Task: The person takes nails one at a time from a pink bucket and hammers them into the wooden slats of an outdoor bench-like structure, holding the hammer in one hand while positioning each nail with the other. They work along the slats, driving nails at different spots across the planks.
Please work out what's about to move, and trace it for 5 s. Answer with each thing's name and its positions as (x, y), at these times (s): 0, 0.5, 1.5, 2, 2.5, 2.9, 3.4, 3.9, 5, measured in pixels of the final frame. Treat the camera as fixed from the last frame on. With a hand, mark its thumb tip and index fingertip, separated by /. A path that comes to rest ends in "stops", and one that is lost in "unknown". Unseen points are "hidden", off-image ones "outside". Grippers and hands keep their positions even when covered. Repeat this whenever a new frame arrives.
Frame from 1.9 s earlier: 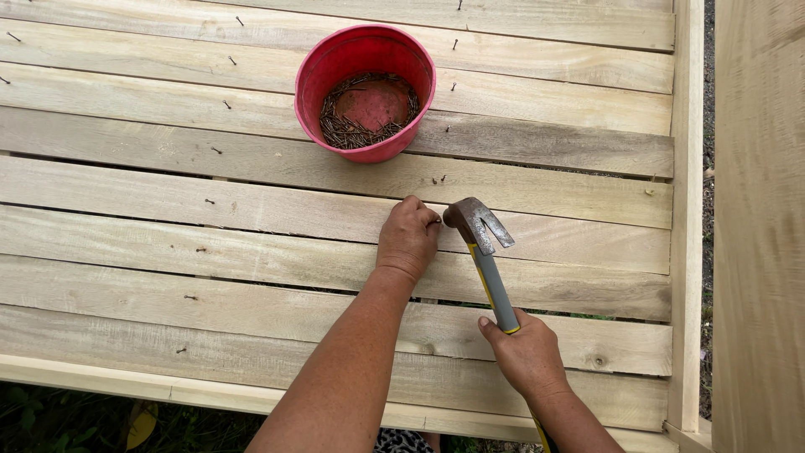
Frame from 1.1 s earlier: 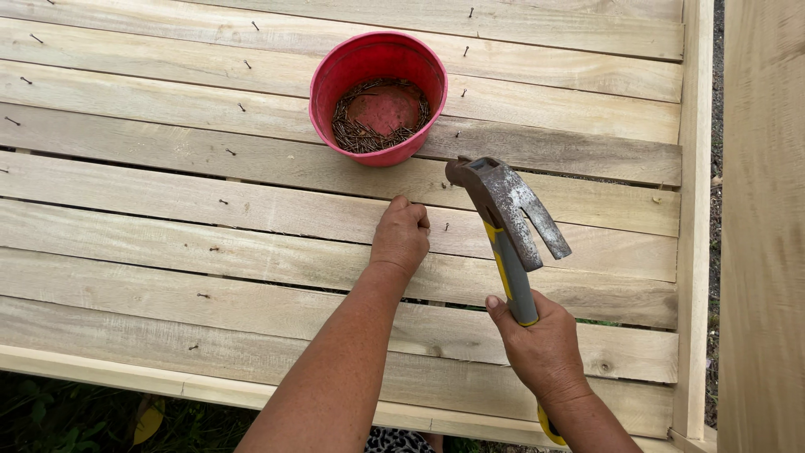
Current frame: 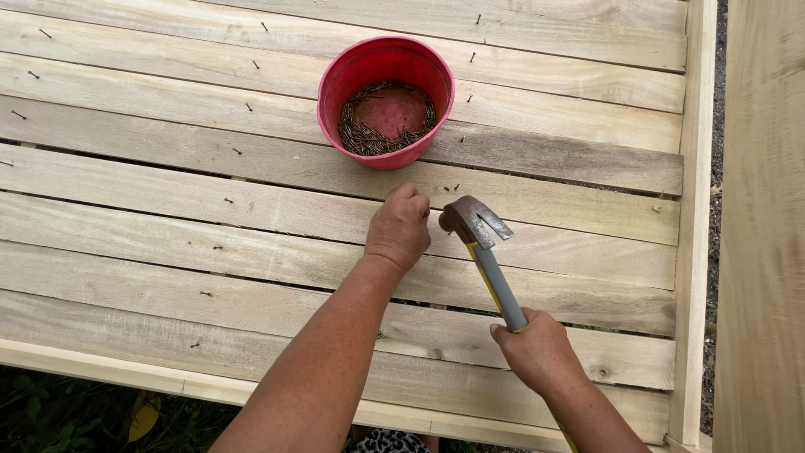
claw hammer with gray and yellow handle: (496, 279) (509, 294) (507, 303) (508, 301) (506, 296) (502, 287) (496, 317) (495, 321) (494, 325)
pink bucket of nails: (386, 102) (383, 136) (376, 185) stops
small metal nail: hidden hidden hidden hidden hidden (384, 199) (390, 197) (437, 266) (440, 265)
left hand: (423, 214)/(424, 215) (410, 166)/(394, 174) (392, 196)/(392, 194) (389, 219)/(418, 198) (400, 215)/(398, 211) (383, 202)/(380, 199) (388, 194)/(389, 189) (435, 257)/(435, 252) (438, 261)/(438, 258)
right hand: (493, 324)/(506, 328) (493, 333)/(504, 341) (491, 337)/(499, 350) (494, 332)/(502, 342) (492, 328)/(500, 336) (486, 320)/(493, 332) (486, 357)/(496, 370) stops

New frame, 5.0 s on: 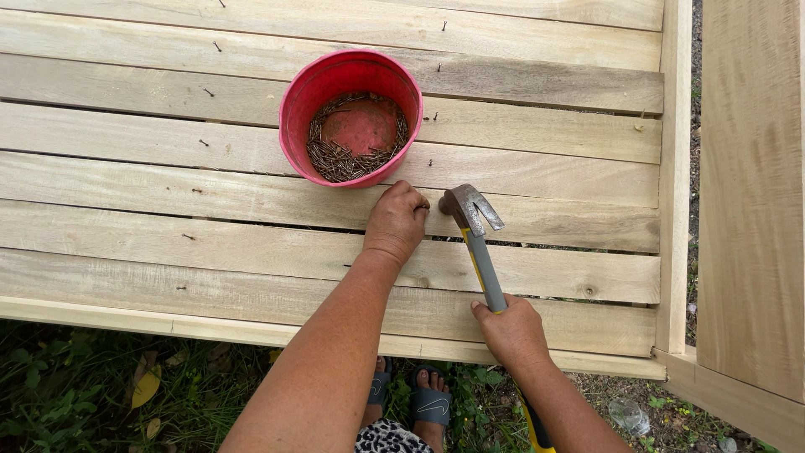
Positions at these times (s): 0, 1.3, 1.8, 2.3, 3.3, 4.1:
claw hammer with gray and yellow handle: (485, 271) (495, 253) (498, 268) (493, 266) (486, 247) (488, 248)
left hand: (426, 211)/(426, 207) (406, 215)/(407, 213) (404, 216)/(409, 212) (404, 219)/(410, 215) (373, 170)/(394, 135) (350, 162)/(339, 149)
right hand: (474, 306)/(487, 313) (465, 289)/(474, 302) (465, 297)/(476, 312) (464, 300)/(473, 317) (475, 280)/(482, 293) (477, 280)/(485, 291)

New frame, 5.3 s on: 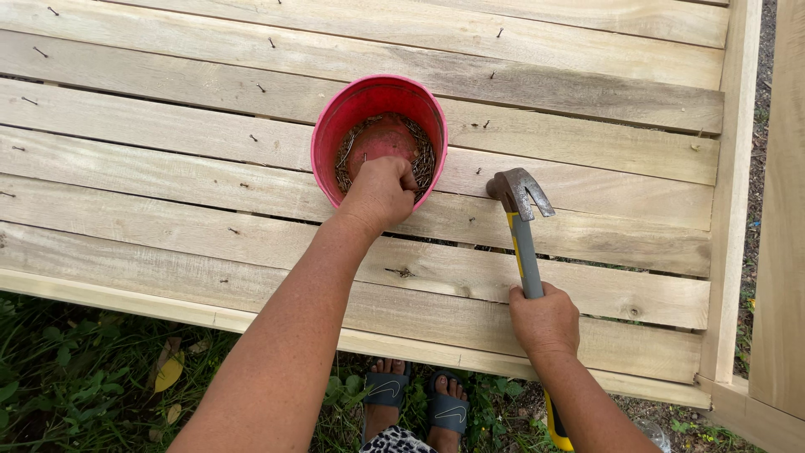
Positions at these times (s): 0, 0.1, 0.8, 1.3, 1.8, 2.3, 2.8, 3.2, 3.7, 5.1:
claw hammer with gray and yellow handle: (526, 255) (526, 256) (524, 249) (527, 260) (518, 290) (514, 324) (513, 343) (524, 344) (524, 344) (527, 287)
small metal nail: hidden hidden (412, 171) (461, 261) (462, 265) stops
left hand: (405, 195)/(410, 191) (408, 187)/(414, 183) (407, 165)/(411, 160) (461, 254)/(460, 248) (459, 258)/(459, 255) (461, 266)/(459, 265) (453, 262)/(453, 260) (435, 258)/(438, 258) (437, 261)/(440, 259) (405, 190)/(408, 179)
right hand: (513, 290)/(520, 301) (513, 289)/(521, 300) (509, 284)/(519, 295) (503, 299)/(509, 313) (500, 325)/(511, 348) (500, 359)/(512, 371) (503, 373)/(514, 378) (504, 365)/(513, 381) (498, 369)/(510, 385) (510, 321)/(517, 335)

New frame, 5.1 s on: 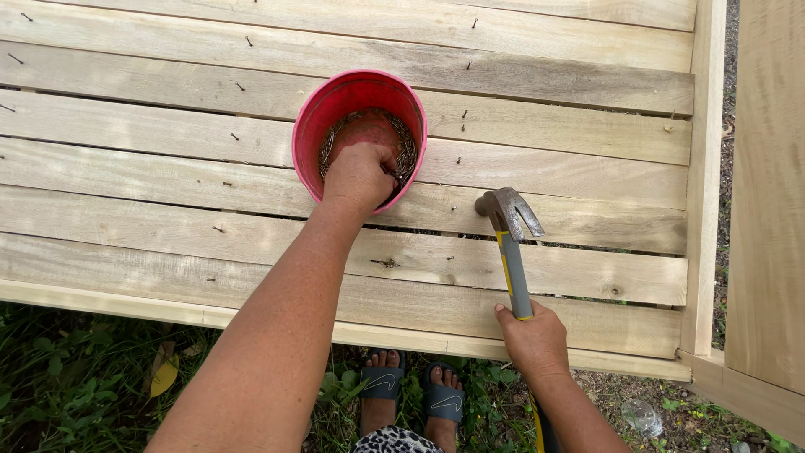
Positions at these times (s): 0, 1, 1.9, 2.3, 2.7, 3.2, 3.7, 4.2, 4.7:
claw hammer with gray and yellow handle: (514, 274) (515, 275) (513, 268) (513, 269) (514, 282) (504, 373) (517, 355) (522, 343) (516, 335)
small metal nail: hidden (381, 169) (446, 287) (444, 297) (445, 295) (444, 297) (441, 302) (441, 302) (439, 294)
left hand: (391, 184)/(393, 173) (376, 167)/(390, 157) (445, 286)/(445, 281) (441, 296)/(441, 294) (443, 295)/(442, 295) (444, 300)/(440, 299) (418, 290)/(419, 289) (412, 289)/(423, 283) (438, 310)/(444, 310)
right hand: (499, 308)/(507, 322) (499, 308)/(507, 320) (497, 303)/(507, 319) (497, 305)/(509, 321) (499, 317)/(510, 330) (488, 399)/(499, 400) (496, 381)/(502, 389) (506, 381)/(520, 394) (504, 371)/(519, 382)

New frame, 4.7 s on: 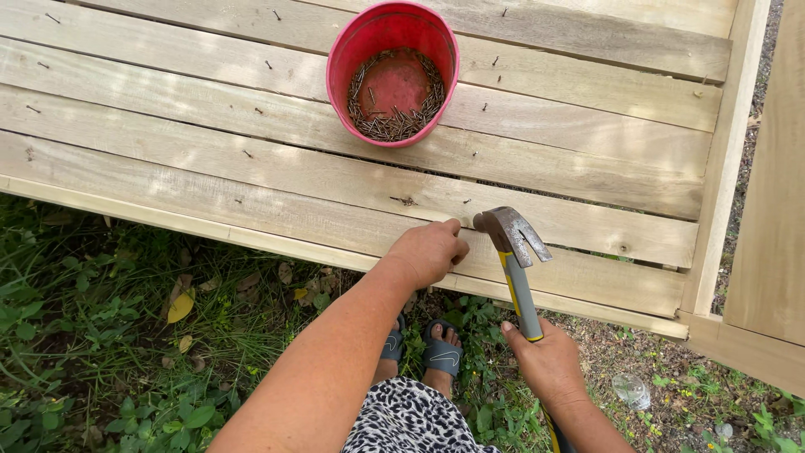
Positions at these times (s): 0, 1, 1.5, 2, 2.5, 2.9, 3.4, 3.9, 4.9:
claw hammer with gray and yellow handle: (519, 296) (515, 302) (515, 304) (514, 305) (517, 308) (511, 323) (528, 307) (525, 327) (525, 283)
left hand: (446, 263)/(452, 264) (433, 242)/(448, 231) (453, 247)/(454, 244) (451, 245)/(451, 243) (456, 253)/(456, 250) (455, 252)/(451, 251) (434, 247)/(439, 236) (435, 250)/(440, 238) (413, 133)/(419, 125)
right hand: (504, 327)/(517, 340) (501, 328)/(514, 338) (502, 331)/(512, 340) (502, 330)/(512, 337) (504, 332)/(511, 338) (501, 345)/(511, 350) (505, 334)/(512, 346) (506, 344)/(518, 349) (502, 312)/(510, 326)

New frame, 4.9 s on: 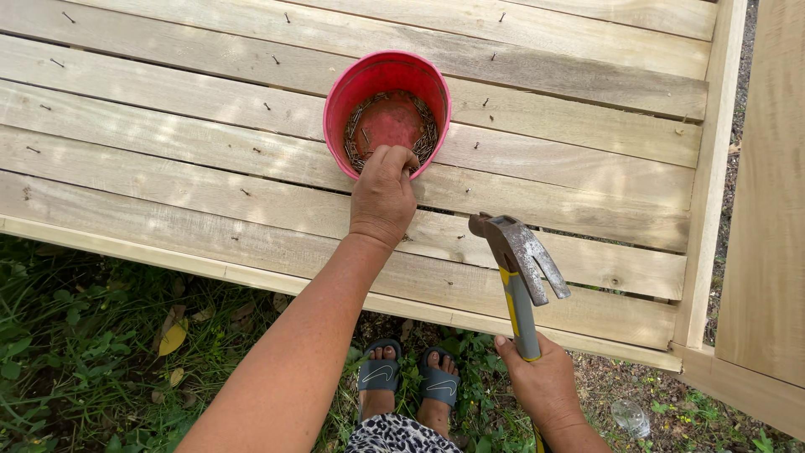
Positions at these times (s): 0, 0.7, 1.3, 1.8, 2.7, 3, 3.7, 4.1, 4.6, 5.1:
claw hammer with gray and yellow handle: (519, 312) (594, 248) (586, 230) (587, 246) (602, 233) (594, 229) (586, 228) (589, 229) (586, 264) (576, 303)
pink bucket of nails: (387, 118) (380, 132) (367, 142) (540, 75) (587, 97) (581, 90) (563, 88) (578, 89) (590, 106) (597, 101)
left hand: (407, 168)/(413, 161) (409, 187)/(418, 162) (398, 191)/(409, 179) (522, 150)/(538, 148) (562, 150)/(573, 154) (558, 144)/(569, 149) (543, 141)/(571, 139) (549, 143)/(571, 150) (562, 159)/(573, 161) (577, 172)/(564, 151)
right hand: (497, 342)/(506, 356) (564, 269)/(572, 290) (561, 255)/(563, 274) (561, 263)/(563, 291) (568, 245)/(559, 272) (562, 249)/(561, 267) (553, 252)/(548, 268) (556, 251)/(554, 266) (550, 278)/(551, 297) (540, 316)/(543, 327)

